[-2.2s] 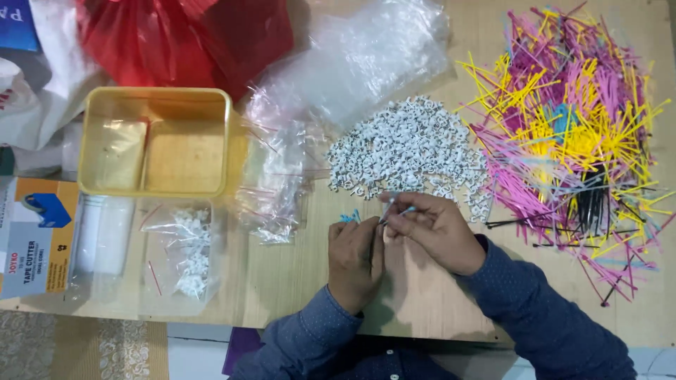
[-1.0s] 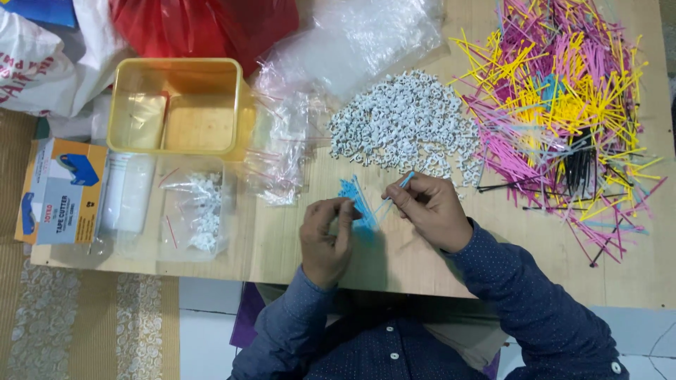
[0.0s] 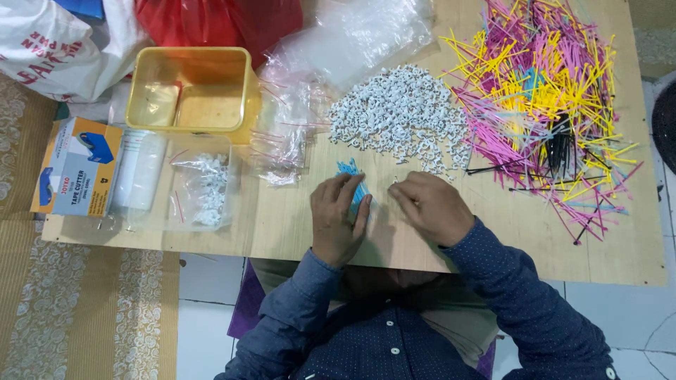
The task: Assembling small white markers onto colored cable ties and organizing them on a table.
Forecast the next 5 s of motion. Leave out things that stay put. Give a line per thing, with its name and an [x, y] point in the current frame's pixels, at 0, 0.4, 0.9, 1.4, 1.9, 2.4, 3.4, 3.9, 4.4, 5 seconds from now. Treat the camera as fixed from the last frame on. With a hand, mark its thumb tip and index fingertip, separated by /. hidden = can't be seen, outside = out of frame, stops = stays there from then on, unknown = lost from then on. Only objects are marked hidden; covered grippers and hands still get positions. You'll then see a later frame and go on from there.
few pale blue cable ties: [389, 190] [377, 175] [365, 172] [366, 168] [368, 165] [385, 154] hidden hidden hidden hidden
left hand: [369, 198]/[363, 177] [373, 191]/[336, 163] [364, 192]/[335, 163] [362, 191]/[333, 161] [361, 190]/[333, 162] [377, 189]/[358, 163] [388, 186]/[390, 174] [334, 197]/[334, 193] stops
right hand: [393, 191]/[390, 191] [390, 173]/[390, 178] [366, 173]/[370, 173] [361, 166]/[363, 165] [366, 168]/[367, 165] [391, 156]/[393, 152] [501, 165]/[495, 160] [539, 116]/[537, 113] [523, 116]/[530, 113] [529, 104]/[521, 88]

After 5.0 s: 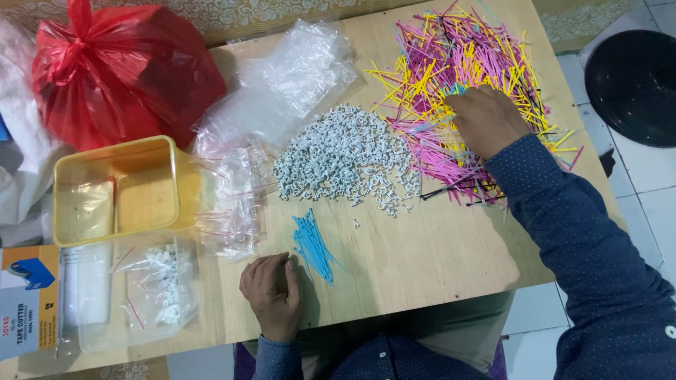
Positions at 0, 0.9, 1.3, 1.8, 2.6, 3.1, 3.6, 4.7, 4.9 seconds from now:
small bunch of blue cable ties: hidden hidden [446, 101] [454, 103] [467, 105] [446, 129] [457, 131] [409, 167] [395, 179]
left hand: [290, 263]/[289, 257] [289, 265]/[288, 258] [290, 267]/[289, 262] [290, 270]/[288, 263] [290, 268]/[291, 258] [433, 138]/[431, 124] [436, 135]/[436, 134] [401, 173]/[402, 170] [386, 197]/[388, 198]
right hand: [460, 119]/[448, 105] [451, 112]/[454, 111] [461, 107]/[463, 108] [468, 106]/[466, 101] [481, 108]/[477, 101] [451, 131]/[453, 103] [461, 132]/[466, 97] [412, 175]/[411, 168] [390, 186]/[393, 188]

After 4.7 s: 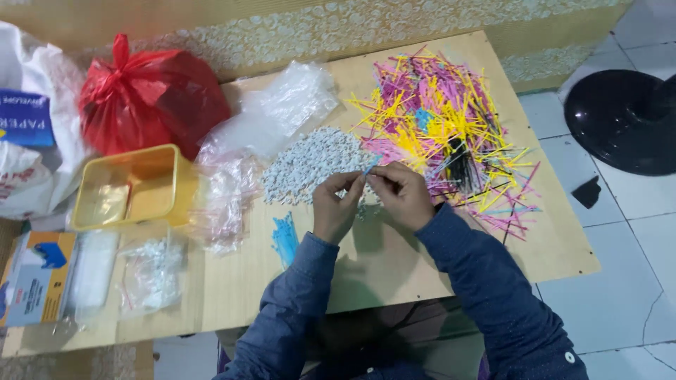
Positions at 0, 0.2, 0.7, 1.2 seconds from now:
small bunch of blue cable ties: [367, 172] [354, 182] [312, 233] [295, 243]
left hand: [360, 177]/[362, 176] [344, 197]/[347, 198] [316, 290]/[254, 243] [315, 281]/[265, 236]
right hand: [368, 178]/[368, 173] [350, 189]/[354, 192] [309, 229]/[315, 227] [296, 239]/[293, 232]

